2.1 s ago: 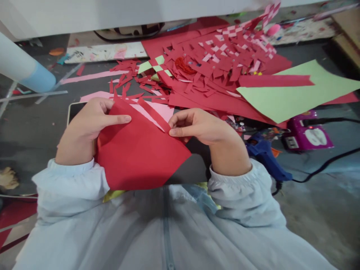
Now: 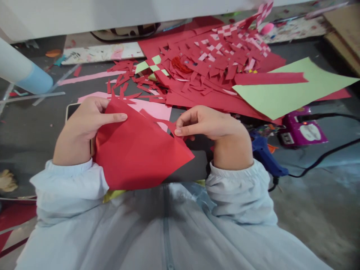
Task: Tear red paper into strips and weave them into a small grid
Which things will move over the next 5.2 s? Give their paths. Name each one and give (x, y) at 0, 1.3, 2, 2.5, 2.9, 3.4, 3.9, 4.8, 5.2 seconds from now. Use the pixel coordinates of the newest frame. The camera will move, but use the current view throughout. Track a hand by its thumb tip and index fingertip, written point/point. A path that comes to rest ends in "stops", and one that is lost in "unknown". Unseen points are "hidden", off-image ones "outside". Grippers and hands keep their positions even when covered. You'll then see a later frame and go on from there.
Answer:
large red paper sheet: (141, 148) (140, 148) (139, 147) (139, 147) (140, 147) (139, 146) (139, 146) (139, 155) (151, 141)
red paper strip: (159, 121) (165, 122) (169, 119) (170, 119) (175, 119) (175, 123) (177, 119) (178, 91) (192, 85)
left hand: (130, 118)/(126, 115) (128, 118)/(127, 112) (128, 119)/(126, 111) (128, 118)/(126, 110) (129, 118)/(126, 110) (129, 118)/(126, 110) (127, 117)/(125, 109) (134, 123)/(131, 123) (130, 100)/(129, 98)
right hand: (171, 140)/(178, 137) (179, 146)/(188, 144) (181, 144)/(189, 142) (184, 150)/(199, 147) (186, 147)/(200, 145) (188, 155)/(203, 152) (189, 150)/(204, 149) (186, 99)/(192, 113) (204, 77)/(206, 101)

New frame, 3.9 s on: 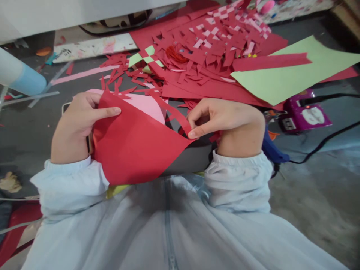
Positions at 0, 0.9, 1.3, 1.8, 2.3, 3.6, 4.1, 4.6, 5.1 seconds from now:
large red paper sheet: (137, 142) (138, 151) (149, 137) (155, 148) stops
red paper strip: (172, 112) (172, 82) (185, 74) (159, 87) (135, 124) (127, 99) (133, 95) (133, 104) (139, 111)
left hand: (122, 113)/(120, 106) (129, 119)/(127, 119) (123, 95)/(123, 93) (139, 80)/(143, 98) (139, 89)/(134, 96) (127, 98)/(114, 81) (132, 97)/(132, 102) (136, 98)/(131, 111) (145, 111)/(137, 118)
right hand: (186, 142)/(201, 140) (179, 89)/(187, 104) (196, 64)/(201, 90) (172, 108)/(186, 122) (132, 144)/(148, 147) (128, 110)/(132, 113) (123, 97)/(141, 110) (129, 85)/(146, 107) (128, 90)/(144, 101)

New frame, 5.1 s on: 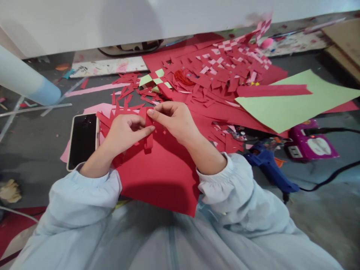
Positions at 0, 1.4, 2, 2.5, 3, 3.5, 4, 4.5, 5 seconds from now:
large red paper sheet: (160, 164) (160, 164) (160, 164) (160, 164) (160, 164) (160, 164) (160, 164) (171, 170) hidden
red paper strip: (149, 129) (158, 116) (159, 119) (158, 120) (116, 109) hidden hidden hidden hidden
left hand: (155, 129)/(146, 134) (156, 134)/(153, 139) (155, 135)/(148, 143) (153, 139)/(144, 147) (118, 117)/(111, 123) (144, 124)/(144, 119) (143, 121)/(144, 122) (139, 119)/(142, 119) (138, 120)/(140, 120)
right hand: (143, 112)/(155, 120) (162, 89)/(167, 106) (163, 91)/(169, 106) (159, 96)/(167, 109) (164, 89)/(167, 105) (164, 108)/(170, 125) (200, 201)/(212, 219) (214, 204)/(225, 218) unknown

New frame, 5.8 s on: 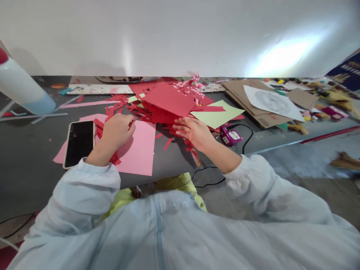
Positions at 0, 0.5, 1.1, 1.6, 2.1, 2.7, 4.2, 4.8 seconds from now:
folded red paper strip: hidden (109, 131) (109, 131) (108, 127) (109, 123) (118, 119) (138, 107) (138, 108)
folded red paper strip: hidden hidden (106, 140) (106, 140) (106, 139) (138, 125) (174, 102) (169, 103)
left hand: (131, 124)/(132, 126) (95, 111)/(98, 111) (97, 125)/(98, 121) (97, 123)/(99, 122) (99, 120)/(99, 120) (107, 117)/(107, 118) (131, 111)/(124, 115) (132, 114)/(125, 116)
right hand: (182, 118)/(181, 121) (139, 119)/(139, 129) (123, 139)/(124, 142) (114, 143)/(117, 142) (108, 146)/(113, 145) (136, 125)/(141, 124) (172, 107)/(172, 110) (167, 106)/(166, 111)

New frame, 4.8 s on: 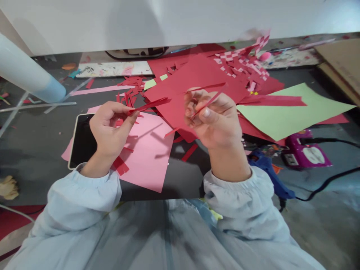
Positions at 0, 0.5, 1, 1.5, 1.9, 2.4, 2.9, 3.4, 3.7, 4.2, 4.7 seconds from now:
folded red paper strip: (149, 106) (150, 106) (157, 113) (153, 102) (155, 106) (152, 111) (148, 108) (157, 108) (159, 112) (163, 113) (166, 115)
folded red paper strip: (202, 107) (193, 110) (164, 129) (171, 134) (172, 133) (159, 131) (157, 115) (162, 117) (155, 128) (155, 131) (149, 139)
left hand: (140, 112)/(132, 114) (140, 114)/(136, 116) (143, 116)/(140, 118) (135, 110)/(131, 111) (141, 114)/(141, 112) (140, 111)/(138, 114) (140, 108)/(135, 114) (145, 113)/(137, 115) (148, 115)/(145, 120) (151, 119)/(147, 126) (156, 126)/(148, 131)
right hand: (197, 112)/(194, 112) (189, 112)/(190, 113) (167, 116)/(172, 126) (168, 117)/(172, 127) (171, 115)/(175, 127) (155, 128)/(162, 132) (152, 122)/(160, 116) (156, 121)/(157, 126) (147, 132)/(156, 138) (157, 113)/(160, 122) (159, 112)/(162, 118)

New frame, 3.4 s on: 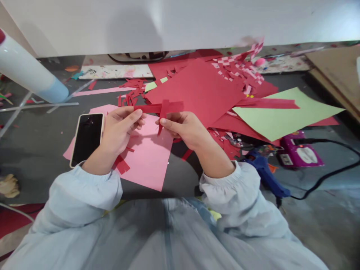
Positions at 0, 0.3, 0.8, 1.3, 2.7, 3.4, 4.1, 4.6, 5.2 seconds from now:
folded red paper strip: (157, 108) (159, 112) (164, 113) (166, 116) (170, 114) (175, 116) (174, 115) (163, 109) (133, 93)
folded red paper strip: (163, 117) (156, 127) (156, 130) (150, 138) (153, 133) (158, 137) (157, 132) (154, 132) (134, 119)
left hand: (147, 113)/(138, 115) (150, 115)/(146, 120) (152, 118)/(148, 125) (157, 125)/(149, 130) (157, 121)/(149, 122) (161, 127)/(153, 128) (161, 128)/(154, 127) (151, 117)/(144, 122) (122, 102)/(118, 109)
right hand: (157, 121)/(158, 126) (148, 130)/(156, 137) (158, 112)/(161, 122) (160, 112)/(163, 118) (163, 113)/(166, 118) (156, 118)/(162, 126) (157, 116)/(162, 125) (145, 134)/(152, 135) (146, 154)/(148, 157)

